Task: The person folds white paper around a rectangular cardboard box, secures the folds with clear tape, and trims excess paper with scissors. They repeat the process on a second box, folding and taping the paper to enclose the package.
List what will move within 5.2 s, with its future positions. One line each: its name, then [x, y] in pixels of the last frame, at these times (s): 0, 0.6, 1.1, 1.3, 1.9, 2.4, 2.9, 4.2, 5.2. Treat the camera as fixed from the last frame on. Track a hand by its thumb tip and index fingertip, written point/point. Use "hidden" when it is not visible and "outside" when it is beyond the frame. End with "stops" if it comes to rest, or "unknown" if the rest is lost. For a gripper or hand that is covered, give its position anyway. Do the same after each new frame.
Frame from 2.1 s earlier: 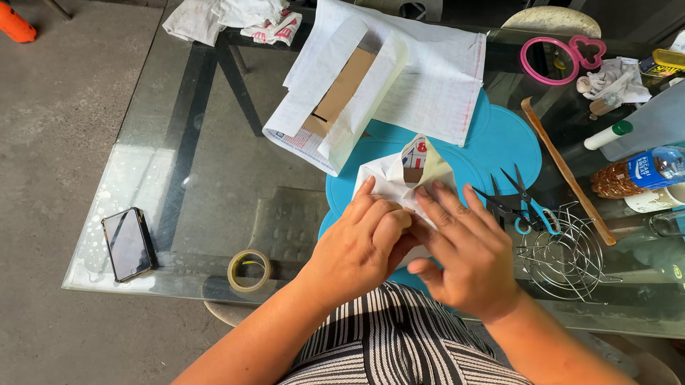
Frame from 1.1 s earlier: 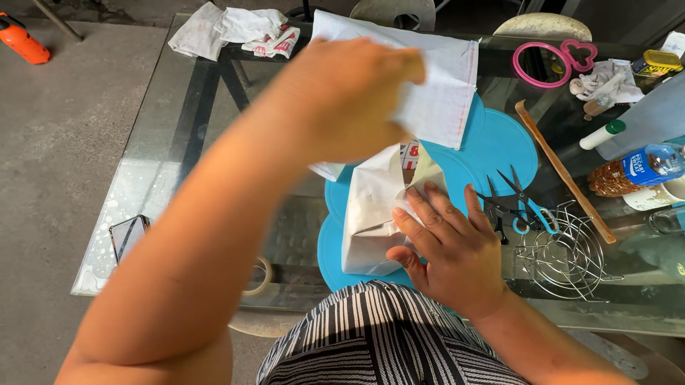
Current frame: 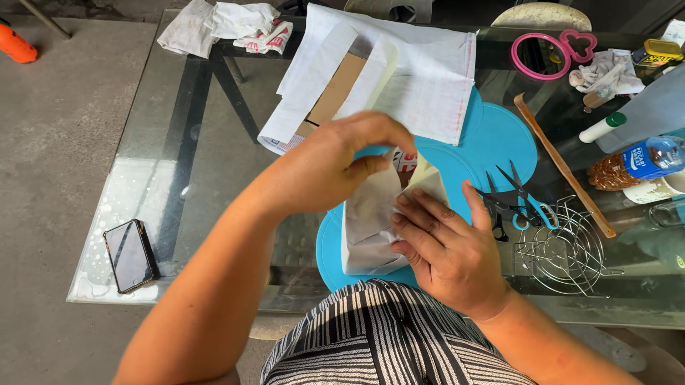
box wrapped in white paper: [387, 214] [387, 215] [387, 214] [387, 212] [375, 242] [381, 231] [389, 210] [395, 150] [399, 151]
left hand: [389, 165]/[411, 151] [403, 141]/[407, 128] [381, 175]/[385, 162] [385, 169]/[384, 164] [440, 185]/[432, 171] [436, 164]/[438, 128] [411, 151]/[421, 99] [416, 96]/[405, 74] [417, 139]/[417, 111]
right hand: [395, 243]/[395, 223] [396, 243]/[398, 220] [394, 241]/[397, 220] [394, 239]/[397, 220] [399, 237]/[394, 221] [397, 236]/[398, 222] [401, 234]/[404, 218] [414, 136]/[411, 125] [425, 139]/[419, 109]

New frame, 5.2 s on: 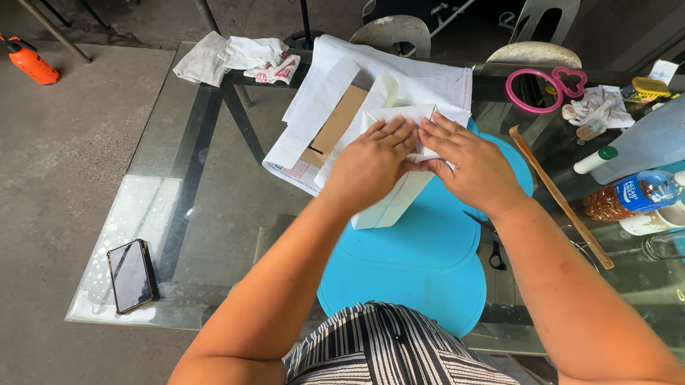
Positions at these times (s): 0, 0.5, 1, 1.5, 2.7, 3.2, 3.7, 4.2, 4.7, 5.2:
box wrapped in white paper: [400, 173] [397, 168] [399, 163] [396, 163] [391, 178] [402, 172] [395, 172] [377, 159] [360, 175] [408, 200]
left hand: [417, 163]/[417, 136] [396, 170]/[400, 141] [388, 167]/[393, 144] [392, 168]/[397, 129] [414, 137]/[404, 97] [414, 160]/[413, 120] [428, 176]/[412, 89] [395, 163]/[393, 92] [293, 148]/[262, 111] [419, 208]/[420, 132]
right hand: [425, 162]/[419, 135] [425, 165]/[422, 134] [431, 145]/[412, 127] [421, 160]/[412, 131] [423, 135]/[414, 105] [425, 131]/[413, 115] [443, 126]/[417, 120] [446, 186]/[441, 179] [459, 201]/[457, 179] [407, 254]/[409, 248]

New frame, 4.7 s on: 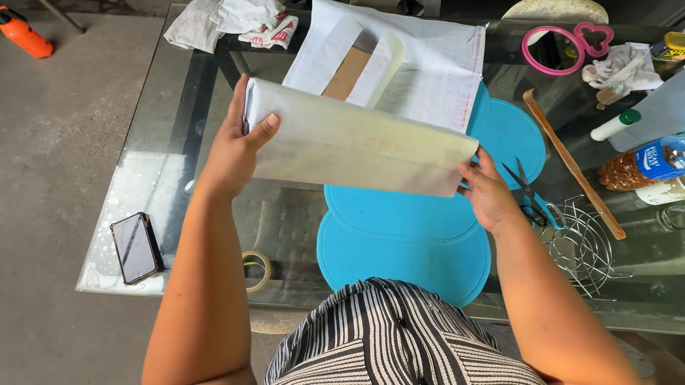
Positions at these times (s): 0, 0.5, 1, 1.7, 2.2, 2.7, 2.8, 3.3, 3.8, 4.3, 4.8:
box wrapped in white paper: [360, 142] [408, 168] [413, 171] [379, 137] stops
roll of clear tape: [254, 271] hidden hidden [257, 263] [313, 260] [451, 247] [459, 248] [496, 252] [502, 225] [506, 240] [489, 226]
left hand: [280, 113]/[247, 72] [419, 177]/[421, 91] [445, 174]/[418, 55] [257, 263]/[247, 254] [319, 272]/[311, 268] [431, 262]/[440, 250] [432, 245]/[440, 224] [477, 263]/[486, 225] [467, 228]/[472, 202] [475, 242]/[470, 227] [469, 231]/[470, 199]
right hand: [466, 168]/[466, 144] [411, 224]/[415, 218] [455, 213]/[464, 199] [496, 206]/[507, 187] [424, 276]/[430, 261] [451, 276]/[441, 266] [466, 280]/[454, 274] [511, 263]/[496, 265] [538, 254]/[506, 232] [533, 263]/[504, 257] [505, 257]/[484, 247]

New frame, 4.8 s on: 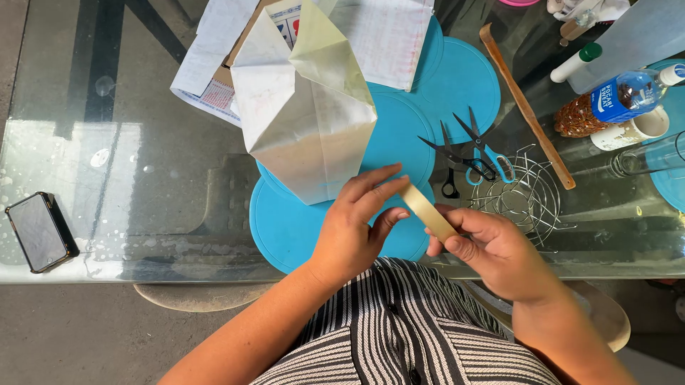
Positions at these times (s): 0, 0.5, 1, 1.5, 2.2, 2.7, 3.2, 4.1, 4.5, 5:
roll of clear tape: [427, 212] [421, 194] [424, 189] [425, 188] [429, 193] [421, 188] [419, 193] [410, 199] [397, 207] [384, 204]
left hand: [408, 215]/[408, 177] [399, 222]/[413, 185] [400, 208]/[393, 195] [398, 209]/[398, 195] [394, 206]/[394, 201] [392, 210]/[381, 203] [385, 208]/[378, 205] [388, 206]/[387, 199] [383, 200]/[381, 189] [391, 222]/[394, 183]
right hand: [448, 240]/[427, 228] [425, 230]/[422, 212] [412, 231]/[420, 214] [412, 229]/[420, 213] [409, 233]/[420, 223] [403, 231]/[417, 219] [401, 236]/[414, 222] [398, 240]/[409, 224] [395, 233]/[402, 229] [412, 239]/[404, 225]

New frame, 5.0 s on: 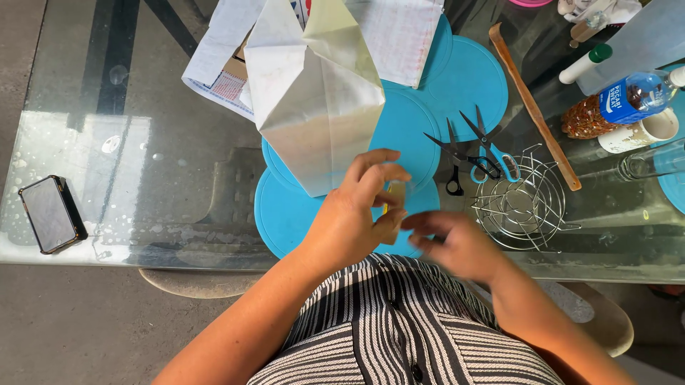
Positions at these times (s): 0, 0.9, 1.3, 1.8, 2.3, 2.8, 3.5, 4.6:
roll of clear tape: [393, 200] [305, 226] [261, 234] [238, 234] [238, 224] [243, 260] [247, 264] [271, 227]
black-handled scissors: [456, 153] [458, 163] [497, 172] [388, 293] [316, 303] [311, 281] [326, 279] [386, 235]
left hand: [399, 218]/[403, 179] [304, 228]/[310, 192] [251, 231]/[261, 195] [229, 227]/[242, 197] [220, 225]/[237, 196] [231, 241]/[258, 221] [237, 245]/[268, 219] [262, 212]/[290, 172]
right hand: [418, 239]/[410, 224] [470, 172]/[478, 184] [509, 182]/[499, 189] [424, 301]/[405, 286] [341, 336]/[343, 290] [331, 312]/[352, 273] [339, 310]/[362, 271] [404, 259]/[408, 238]

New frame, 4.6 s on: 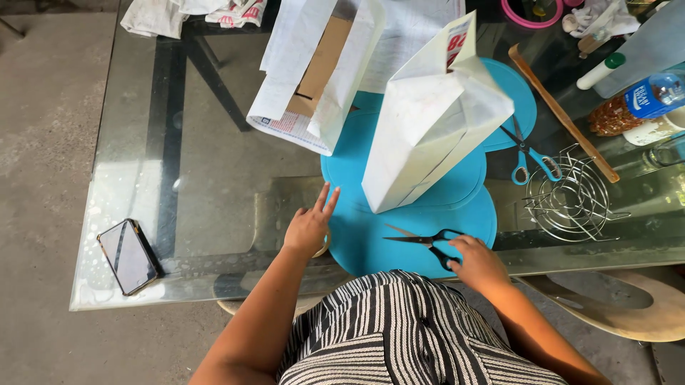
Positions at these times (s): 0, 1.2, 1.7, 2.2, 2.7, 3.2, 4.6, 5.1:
box wrapped in white paper: [433, 123] [433, 123] [436, 138] [428, 138] [433, 129] [425, 135] [424, 152] [423, 152]
roll of clear tape: [321, 244] [314, 232] [314, 232] [314, 232] [314, 232] [314, 232] hidden hidden
strip of clear tape: hidden [471, 150] [522, 75] [511, 62] [501, 49] [492, 38] [498, 67] [496, 86]
left hand: [313, 229]/[336, 191] [465, 233]/[470, 165] [427, 138]/[412, 99] [433, 145]/[425, 125] [424, 142]/[409, 105] [424, 140]/[422, 116] [434, 128]/[429, 93] [419, 130]/[437, 109]
right hand: [451, 263]/[452, 242] [490, 179]/[483, 160] [528, 115]/[532, 91] [463, 140]/[489, 95] [455, 112]/[525, 42] [452, 102]/[492, 43] [452, 131]/[497, 79] [443, 140]/[504, 106]

